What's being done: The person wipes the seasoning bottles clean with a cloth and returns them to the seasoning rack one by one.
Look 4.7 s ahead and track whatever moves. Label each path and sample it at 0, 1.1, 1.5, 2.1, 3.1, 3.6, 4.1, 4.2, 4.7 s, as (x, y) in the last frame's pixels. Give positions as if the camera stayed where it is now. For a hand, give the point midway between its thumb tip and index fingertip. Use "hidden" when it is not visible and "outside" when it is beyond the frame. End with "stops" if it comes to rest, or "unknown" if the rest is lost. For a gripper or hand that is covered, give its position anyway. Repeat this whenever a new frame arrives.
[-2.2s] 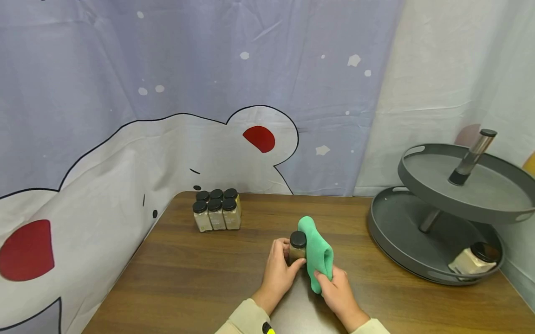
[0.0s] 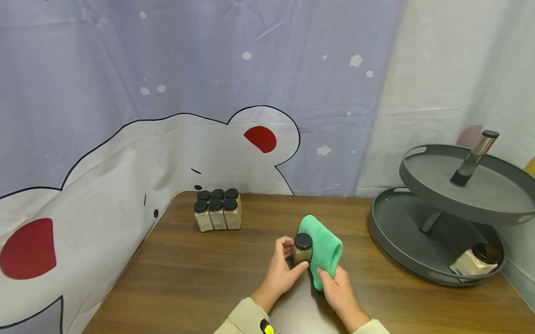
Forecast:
green cloth: (324, 248) (317, 253) (324, 249) (321, 246) (330, 239) (322, 237) (334, 234) (318, 265) (311, 282)
black-capped bottle of olive-brown seasoning: (303, 250) (298, 248) (302, 250) (300, 252) (299, 244) (306, 265) (304, 243) (303, 239) (307, 244)
left hand: (298, 249) (295, 252) (298, 255) (303, 250) (296, 243) (309, 257) (303, 240) (300, 236) (307, 245)
right hand: (317, 265) (314, 270) (317, 265) (317, 263) (328, 251) (326, 249) (335, 246) (319, 265) (322, 241)

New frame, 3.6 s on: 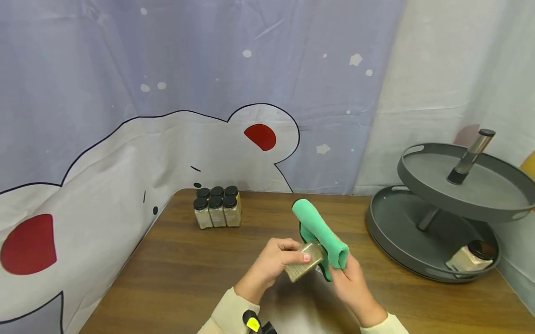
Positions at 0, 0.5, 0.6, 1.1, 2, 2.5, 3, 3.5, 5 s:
green cloth: (322, 234) (333, 231) (317, 261) (311, 277) stops
black-capped bottle of olive-brown seasoning: (306, 261) (303, 239) (302, 236) (306, 240) (431, 242) (430, 248) (435, 250) (468, 256) (470, 255)
black-capped bottle of off-white seasoning: (202, 213) (202, 213) (202, 213) (202, 213) (202, 213) (202, 213) (202, 213) (202, 213) (214, 233)
left hand: (309, 254) (303, 236) (300, 233) (306, 242) (302, 249) (301, 249) (301, 248) (297, 245) (216, 227)
right hand: (325, 246) (334, 243) (318, 262) (321, 238) (428, 233) (424, 238) (429, 241) (472, 241) (298, 289)

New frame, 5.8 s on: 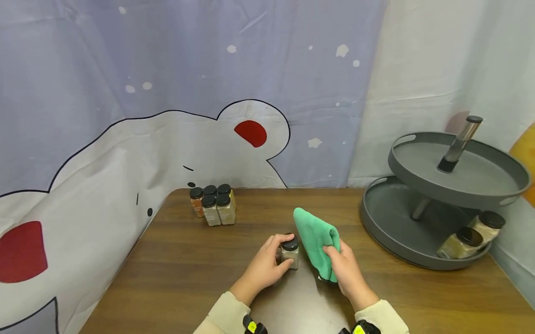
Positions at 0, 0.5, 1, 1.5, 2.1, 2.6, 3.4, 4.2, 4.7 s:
black-capped bottle of off-white seasoning: (289, 253) (297, 251) (298, 252) (297, 251) (297, 245) stops
left hand: (292, 246) (300, 247) (299, 246) (301, 248) (300, 242) stops
right hand: (320, 240) (310, 253) stops

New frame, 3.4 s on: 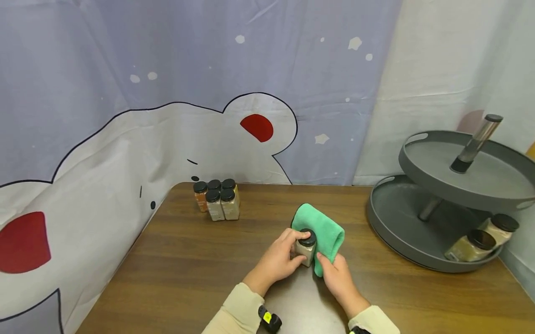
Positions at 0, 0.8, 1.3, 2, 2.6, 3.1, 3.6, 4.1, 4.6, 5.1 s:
green cloth: (322, 234) (324, 235) (323, 235) (321, 234) (322, 234) (325, 232) (323, 249) (321, 253) (320, 256) (341, 224)
black-capped bottle of off-white seasoning: (306, 248) (303, 242) (306, 245) (304, 243) (304, 244) (297, 240) (303, 236) (305, 239) (310, 242) (302, 236)
left hand: (306, 244) (307, 239) (305, 240) (309, 240) (308, 242) (300, 232) (306, 234) (307, 238) (312, 239) (305, 237)
right hand: (315, 251) (317, 252) (316, 253) (317, 253) (313, 255) (325, 246) (324, 244) (320, 249) (319, 249) (333, 238)

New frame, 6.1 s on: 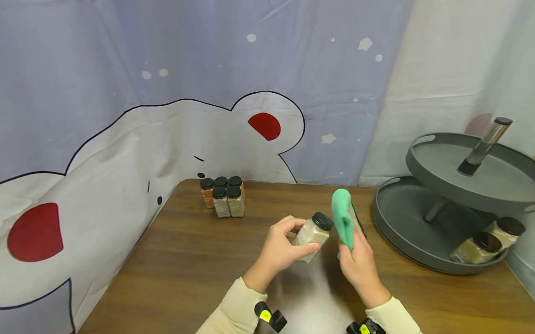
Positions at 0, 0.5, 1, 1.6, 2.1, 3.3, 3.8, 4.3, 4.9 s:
green cloth: (344, 219) (325, 263) (325, 252) stops
black-capped bottle of off-white seasoning: (312, 237) (309, 232) (349, 231) (432, 237) (440, 243) (457, 248) (485, 246) (488, 239) (490, 232)
left hand: (314, 235) (310, 234) (326, 241) (317, 238) (314, 240) (310, 239) stops
right hand: (339, 230) (318, 236) (352, 223) (429, 229) (434, 235) (476, 243) (515, 242) unknown

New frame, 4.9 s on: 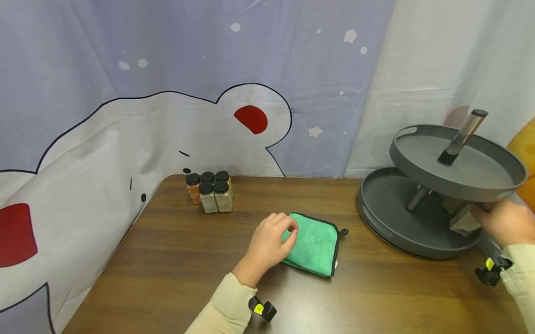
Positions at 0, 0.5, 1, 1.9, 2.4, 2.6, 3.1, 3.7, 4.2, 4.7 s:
green cloth: (312, 245) (312, 245) (312, 245) (312, 245) (312, 245) (312, 245) (312, 245) (306, 237) (317, 223) (309, 222)
black-capped bottle of grey-beige seasoning: (208, 198) (208, 198) (208, 198) (208, 198) (208, 198) (208, 198) (209, 196) (231, 236) (297, 239) (299, 238)
left hand: (295, 229) (295, 229) (295, 229) (293, 227) (291, 225) (271, 212) (209, 186) (234, 227) (300, 233) (301, 232)

